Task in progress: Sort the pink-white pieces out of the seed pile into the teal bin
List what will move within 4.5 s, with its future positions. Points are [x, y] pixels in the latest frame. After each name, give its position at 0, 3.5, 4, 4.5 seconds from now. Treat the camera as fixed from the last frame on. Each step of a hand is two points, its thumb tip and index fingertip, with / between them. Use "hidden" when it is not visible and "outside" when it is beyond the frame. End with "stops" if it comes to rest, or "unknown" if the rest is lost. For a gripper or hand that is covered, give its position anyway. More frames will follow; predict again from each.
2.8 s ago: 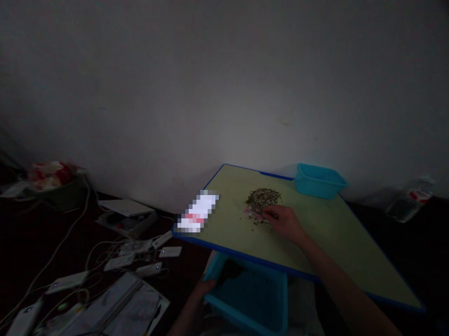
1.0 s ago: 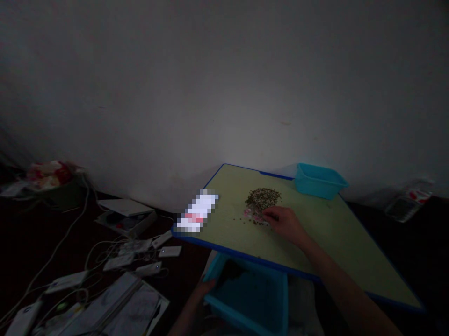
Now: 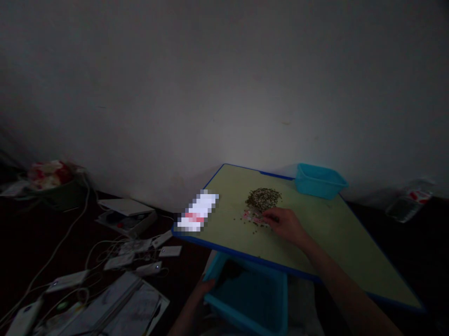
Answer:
clear plastic scraper with pink-white pattern: [255, 217] [255, 220] [243, 219] [243, 230]
right hand: [265, 219]/[261, 219] [263, 220]/[259, 221] [253, 218]/[249, 218] [255, 227]/[251, 227]

